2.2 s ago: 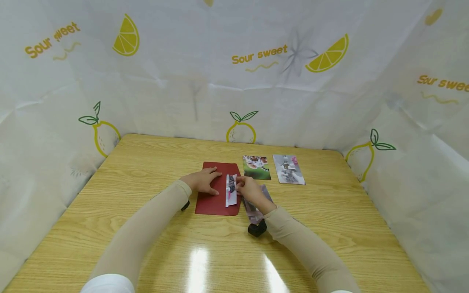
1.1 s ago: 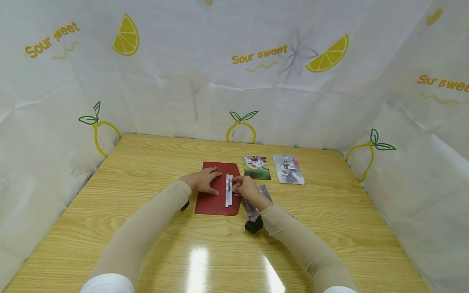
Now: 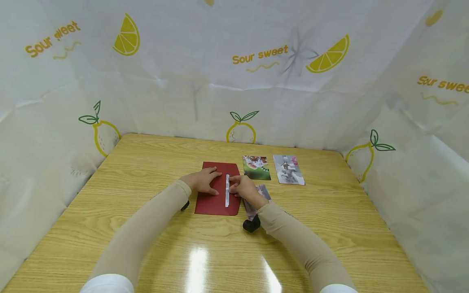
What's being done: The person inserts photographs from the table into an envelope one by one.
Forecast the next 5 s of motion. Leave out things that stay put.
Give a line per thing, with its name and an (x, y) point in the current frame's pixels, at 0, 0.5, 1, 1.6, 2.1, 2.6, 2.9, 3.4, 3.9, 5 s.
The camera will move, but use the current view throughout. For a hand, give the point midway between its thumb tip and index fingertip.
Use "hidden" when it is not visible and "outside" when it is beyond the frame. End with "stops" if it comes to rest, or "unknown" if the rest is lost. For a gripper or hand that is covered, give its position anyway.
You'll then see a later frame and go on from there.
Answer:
cat photo: (254, 208) (254, 208) (254, 208) (254, 208) (254, 208) (261, 204) (261, 204) (262, 204) (269, 192) (253, 180)
right hand: (233, 185) (233, 185) (234, 184) (264, 175) (272, 187) (269, 191) (268, 192) (270, 191) (281, 177) (274, 171)

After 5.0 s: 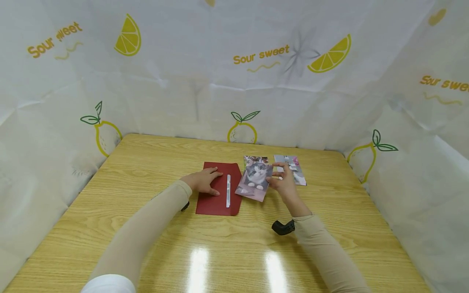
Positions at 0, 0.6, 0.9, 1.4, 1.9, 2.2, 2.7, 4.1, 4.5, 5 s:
cat photo: (254, 181) (248, 182) (248, 184) (244, 189) (241, 192) (241, 192) (239, 191) (236, 190) stops
right hand: (276, 172) (269, 173) (267, 175) (261, 177) (258, 180) (258, 180) (254, 180) (246, 182) (244, 182) (241, 183)

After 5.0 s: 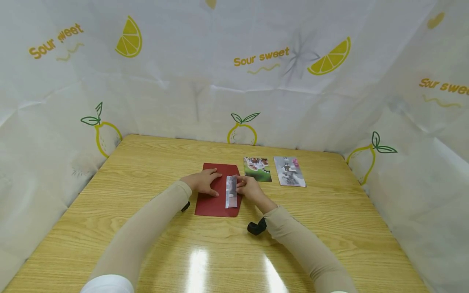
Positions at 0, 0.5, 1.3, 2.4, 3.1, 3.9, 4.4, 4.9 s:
right hand: (241, 184) (239, 185) (235, 184) (235, 182) (272, 157) (310, 171) (306, 178) (305, 181)

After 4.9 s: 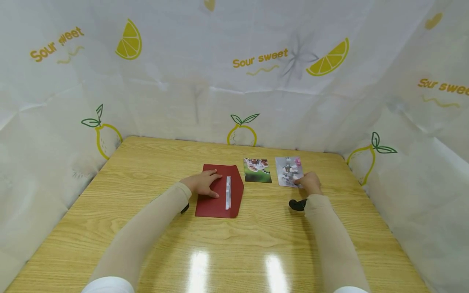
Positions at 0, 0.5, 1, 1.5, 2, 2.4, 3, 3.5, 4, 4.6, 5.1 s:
gray photo with pink flower: (289, 172) (291, 169) (287, 157) (266, 156) (252, 170) (247, 179) (245, 182) (243, 185) (243, 190) stops
right hand: (305, 182) (310, 176) (306, 165) (287, 164) (273, 178) (267, 185) (264, 188) (262, 191) (261, 195) (263, 190) (262, 191)

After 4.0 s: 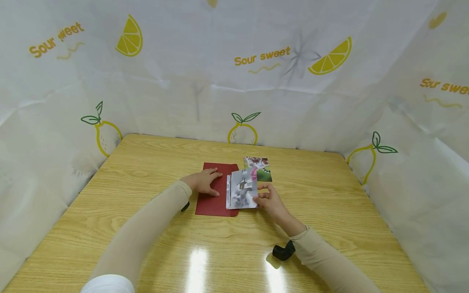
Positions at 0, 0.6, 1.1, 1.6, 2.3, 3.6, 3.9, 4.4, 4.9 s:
gray photo with pink flower: (244, 189) (244, 189) (244, 191) (242, 192) (240, 191) (238, 190) (237, 190) stops
right hand: (262, 193) (263, 189) (263, 190) (259, 189) (254, 188) (250, 188) (249, 186) (247, 188) (243, 188)

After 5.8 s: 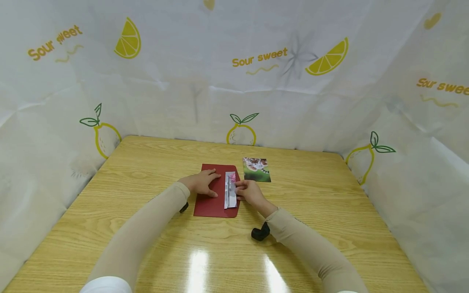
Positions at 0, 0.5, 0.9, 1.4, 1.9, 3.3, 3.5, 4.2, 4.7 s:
right hand: (240, 188) (237, 189) (236, 189) (235, 188) (234, 188) (255, 177) (269, 171) (273, 171) (270, 175)

